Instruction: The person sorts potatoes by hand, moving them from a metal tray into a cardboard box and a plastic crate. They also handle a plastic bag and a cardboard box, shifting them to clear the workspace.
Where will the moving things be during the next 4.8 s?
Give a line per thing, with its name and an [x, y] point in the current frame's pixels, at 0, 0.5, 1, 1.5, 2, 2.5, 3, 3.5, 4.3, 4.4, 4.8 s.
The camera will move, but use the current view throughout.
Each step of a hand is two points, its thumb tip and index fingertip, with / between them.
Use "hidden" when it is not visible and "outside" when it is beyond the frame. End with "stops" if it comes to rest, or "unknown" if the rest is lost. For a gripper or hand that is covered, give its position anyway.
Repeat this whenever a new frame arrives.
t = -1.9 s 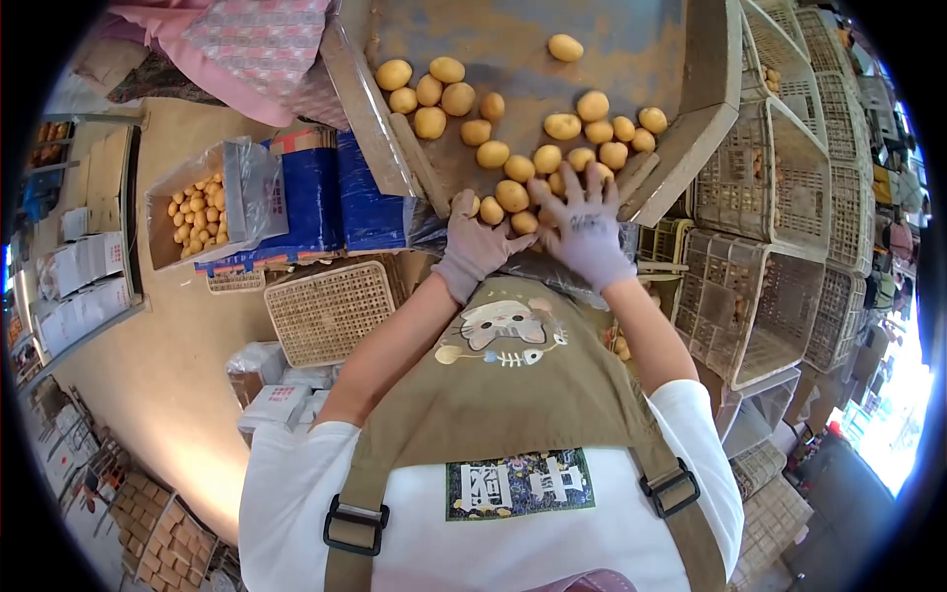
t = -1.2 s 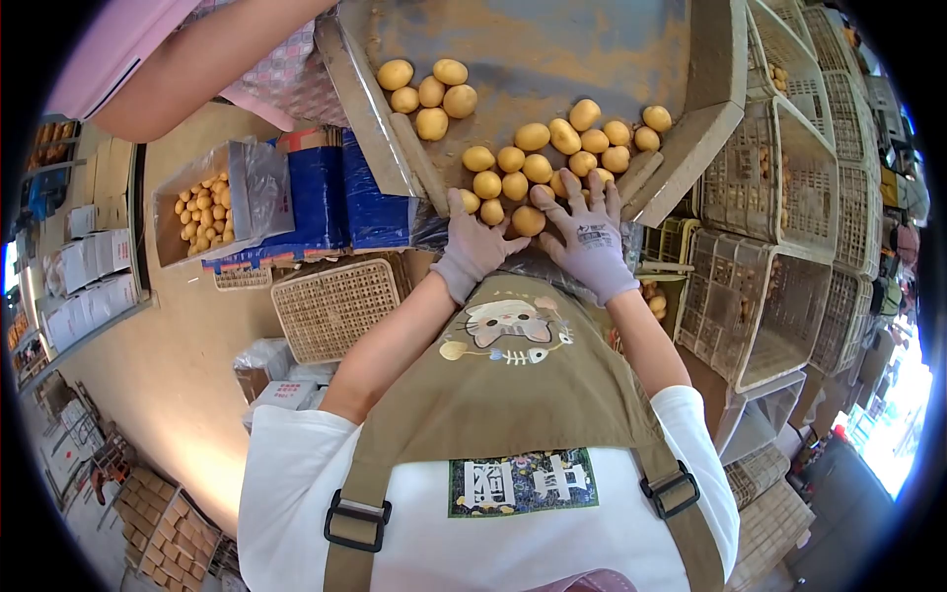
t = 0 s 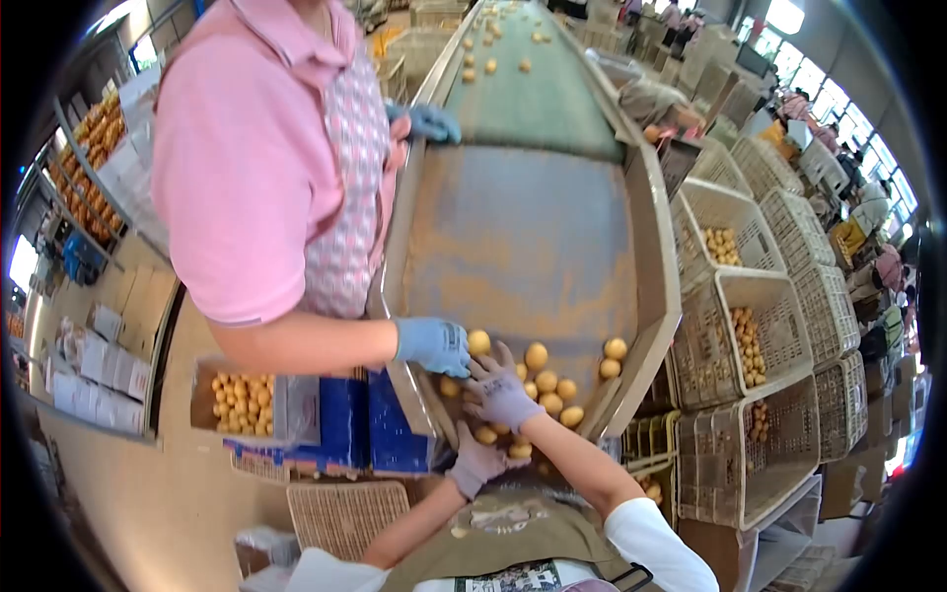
pile of yellow potatoes: [530, 400] [513, 400] [513, 400] [512, 405] stops
left hand: [459, 415]/[510, 416] [465, 413]/[511, 419] [467, 415]/[510, 421] [470, 417]/[508, 420] [469, 416]/[505, 418] [476, 420]/[506, 419] [487, 425]/[511, 419] [461, 411]/[502, 406] stops
right hand: [468, 406]/[460, 384] [526, 434]/[523, 394] [526, 434]/[525, 394] [528, 434]/[526, 394] [526, 430]/[524, 392] [550, 427]/[548, 410] [524, 431]/[523, 405] [555, 385]/[554, 358] [540, 442]/[530, 421] stops

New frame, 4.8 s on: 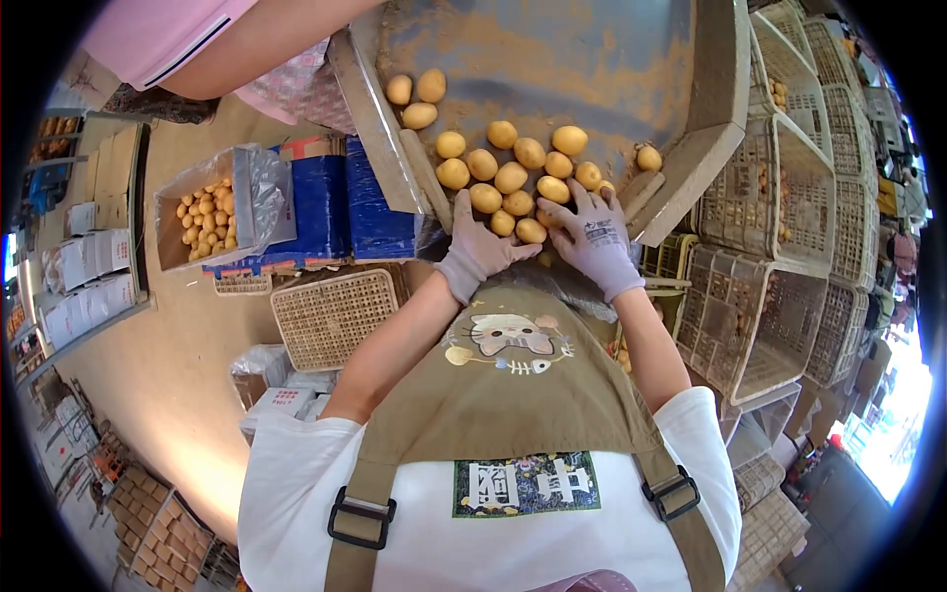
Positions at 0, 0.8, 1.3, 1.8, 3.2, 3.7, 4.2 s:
pile of yellow potatoes: [518, 181] [518, 176] [521, 177] [524, 171] [526, 169] [529, 174] [508, 158]
right hand: [557, 231]/[546, 204] [556, 232]/[544, 206] [555, 230]/[545, 206] [554, 230]/[543, 205] [634, 182]/[614, 158] [626, 262]/[624, 238] [487, 202]/[471, 179]

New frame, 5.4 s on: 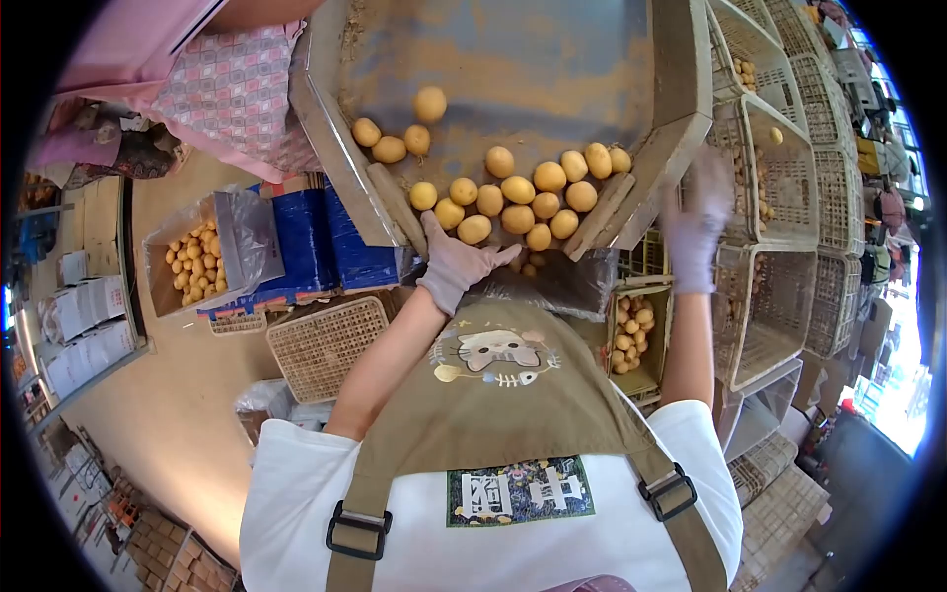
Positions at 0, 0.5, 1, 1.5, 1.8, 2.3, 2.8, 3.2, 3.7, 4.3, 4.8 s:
pile of yellow potatoes: [515, 198] [505, 185] [514, 206] [501, 203] [495, 203] [499, 205] [503, 204] [503, 195] [495, 206] [490, 200] [487, 178]
left hand: [426, 203]/[489, 203] [444, 214]/[481, 203] [444, 206]/[481, 204] [437, 211]/[483, 203] [437, 212]/[485, 208] [517, 249]/[473, 200] [513, 258]/[473, 209] [510, 238]/[478, 206] [447, 222]/[480, 207] [433, 216]/[480, 213] [416, 212]/[476, 199]
right hand: [671, 178]/[691, 147] [489, 250]/[469, 226] [531, 260]/[517, 236] [529, 260]/[517, 236] [531, 263]/[518, 237] [529, 260]/[512, 238] [531, 264]/[516, 241] [531, 265]/[515, 244] [527, 266]/[515, 243] [530, 232]/[528, 201] [446, 225]/[418, 210]

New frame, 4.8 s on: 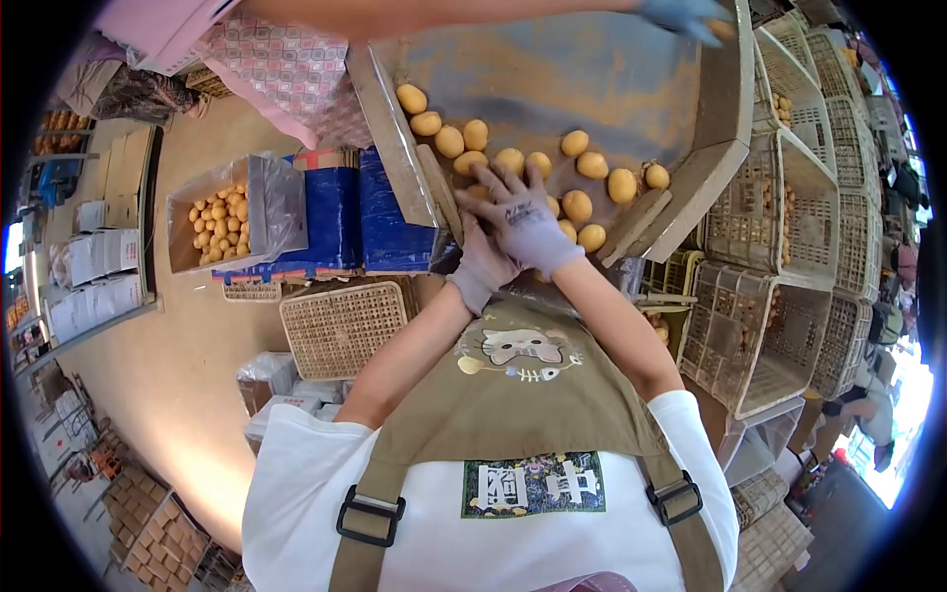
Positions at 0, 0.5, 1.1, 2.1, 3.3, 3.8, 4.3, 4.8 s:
pile of yellow potatoes: [533, 175] [532, 197] [530, 196] [545, 195] [528, 189] [536, 194] [527, 191] [516, 186]
left hand: [459, 198]/[517, 194] [468, 199]/[516, 203] [477, 198]/[522, 198] [483, 196]/[527, 198] [478, 196]/[531, 201] [483, 194]/[529, 196] [492, 196]/[532, 199] [473, 202]/[522, 206]
right hand: [487, 214]/[462, 195] [558, 251]/[554, 206] [560, 249]/[552, 207] [650, 292]/[656, 280] [529, 211]/[538, 171] [585, 211]/[598, 188] [572, 226]/[582, 191] [528, 199]/[523, 175]

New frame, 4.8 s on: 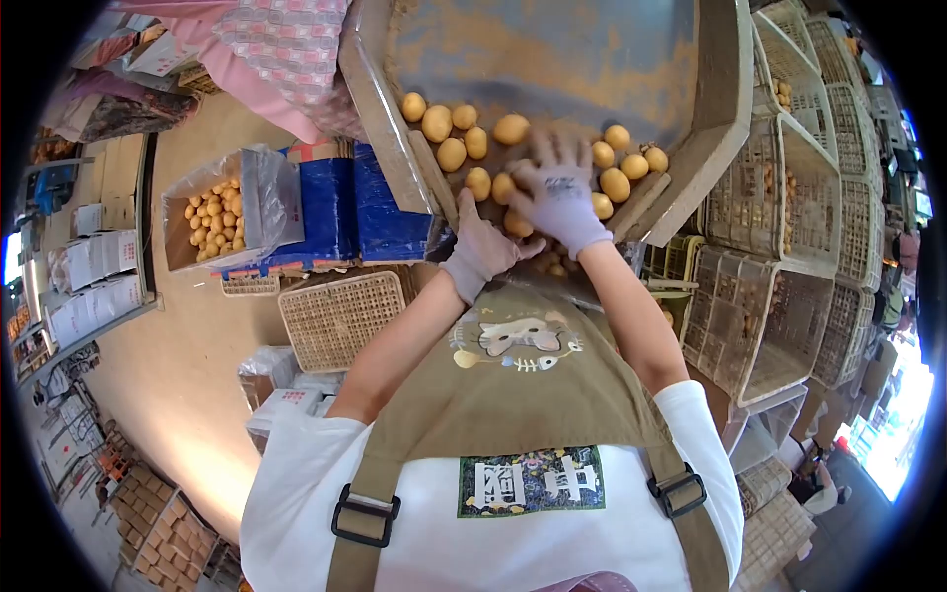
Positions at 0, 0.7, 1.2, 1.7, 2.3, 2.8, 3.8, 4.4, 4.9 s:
blemished yellow potato: hidden [485, 149] [680, 177] [708, 200] [708, 224] hidden hidden hidden hidden
pile of yellow potatoes: [511, 170] [527, 179] [543, 186] [543, 185] [544, 184] [542, 187] [533, 179] [532, 179] [542, 174]
left hand: [467, 187]/[517, 191] [468, 185]/[523, 187] [479, 181]/[526, 173] unknown
right hand: [523, 183]/[517, 158] [496, 149]/[491, 129] [667, 181]/[685, 157] [734, 193]/[704, 180] [709, 216]/[723, 194] [752, 198]/[769, 179] [545, 239]/[534, 206] [562, 213]/[558, 185] [485, 186]/[482, 170]

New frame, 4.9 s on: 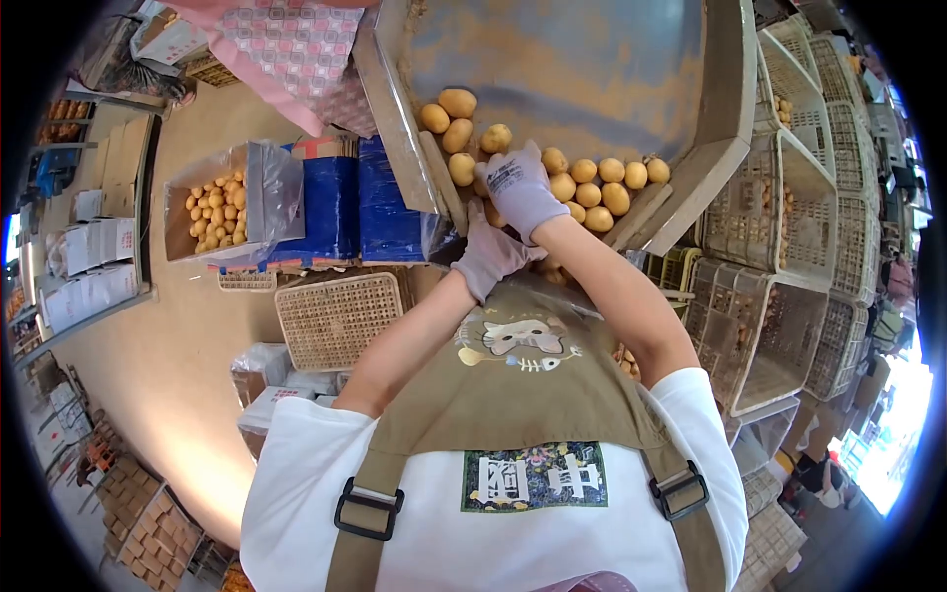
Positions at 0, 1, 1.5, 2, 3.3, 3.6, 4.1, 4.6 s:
pile of yellow potatoes: [547, 181] [530, 178] [522, 180] [526, 179] [528, 163] stops
left hand: [471, 191]/[526, 191] [475, 190]/[532, 191] [475, 191]/[528, 191] [463, 191]/[514, 219] [552, 230]/[507, 188] [548, 248]/[512, 198] [555, 234]/[509, 187] [487, 176]/[513, 210]
right hand: [492, 190]/[489, 174] [548, 217]/[547, 174] [556, 224]/[560, 195] [555, 228]/[559, 199] stops

